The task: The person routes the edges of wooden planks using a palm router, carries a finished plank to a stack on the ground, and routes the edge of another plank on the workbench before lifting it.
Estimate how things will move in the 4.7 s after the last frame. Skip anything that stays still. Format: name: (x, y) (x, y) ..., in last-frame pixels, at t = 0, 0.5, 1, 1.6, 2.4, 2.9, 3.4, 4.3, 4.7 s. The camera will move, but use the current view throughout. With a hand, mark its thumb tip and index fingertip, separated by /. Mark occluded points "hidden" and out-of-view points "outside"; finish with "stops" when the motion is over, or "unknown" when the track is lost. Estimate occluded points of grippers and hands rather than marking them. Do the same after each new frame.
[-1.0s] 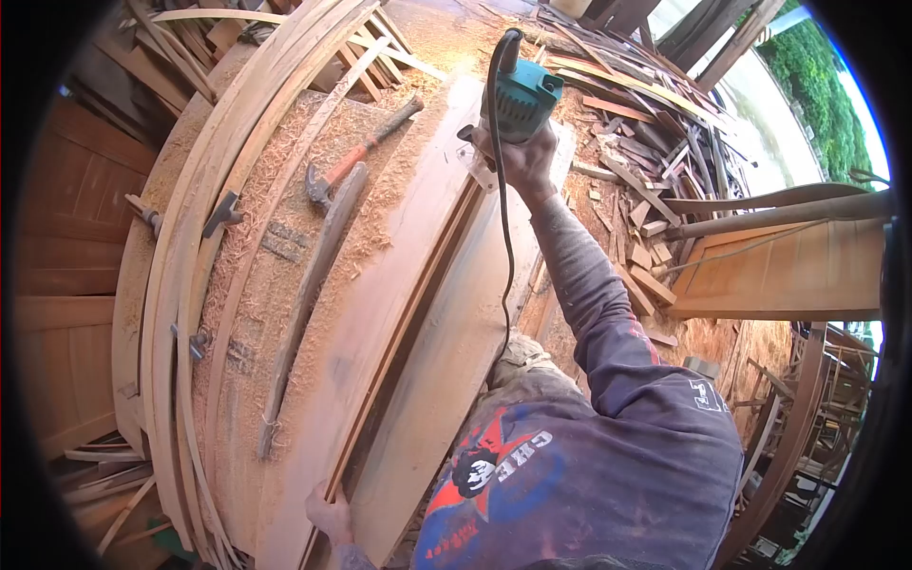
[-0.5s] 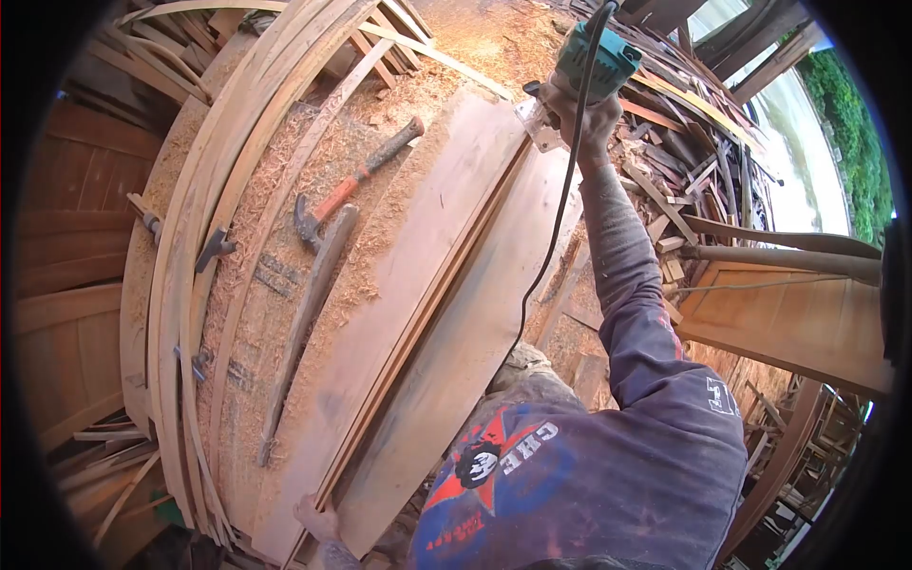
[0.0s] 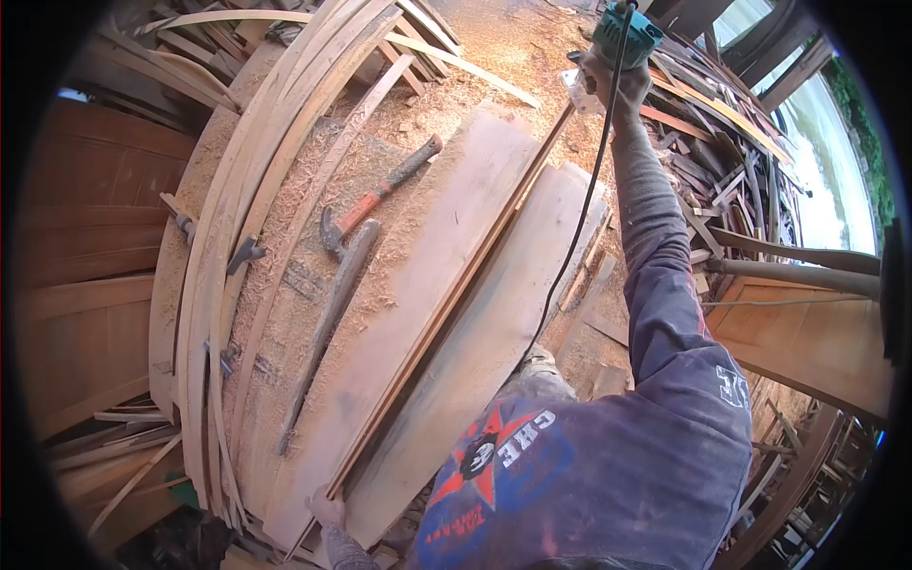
teal palm router: (616, 51) (666, 281) (528, 486) (517, 518) (526, 500) (515, 360) (503, 332) (494, 339) (492, 351)
long wooden plank: (456, 295) (418, 345) (367, 481) (367, 481) (367, 481) (367, 481) (421, 346) (359, 432) (337, 474)
left hand: (340, 489)/(331, 488) (367, 460)/(327, 457) (501, 514)/(497, 510) (490, 530)/(471, 524) (501, 521)/(497, 519) (394, 426)/(362, 416) (391, 408)/(374, 409) (375, 438)/(356, 434) (374, 440)/(356, 438)
right hand: (585, 55)/(609, 47) (626, 262)/(670, 235) (543, 464)/(524, 459) (536, 501)/(516, 496) (545, 484)/(532, 471) (543, 364)/(525, 342) (525, 331)/(507, 315) (518, 339)/(489, 318) (467, 302)/(423, 284)

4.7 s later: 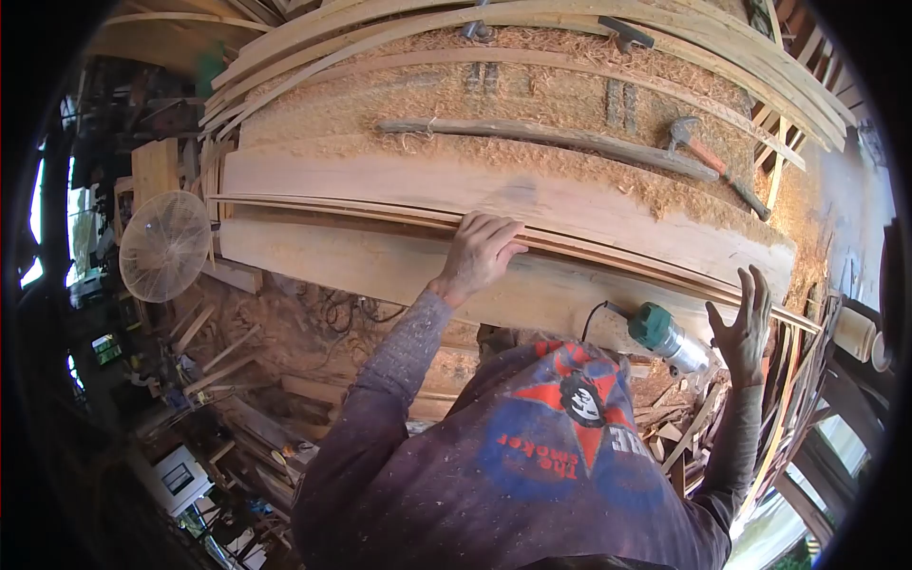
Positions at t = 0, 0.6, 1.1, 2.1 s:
long wooden plank: (499, 234) (456, 242) (415, 370) (348, 485)
left hand: (521, 251)/(519, 228) (411, 246)/(439, 239) (375, 234)/(373, 239) (304, 279)/(320, 329)
right hand: (716, 307)/(739, 271) (726, 313)/(728, 299) (737, 473)/(746, 442) (634, 552)/(697, 550)

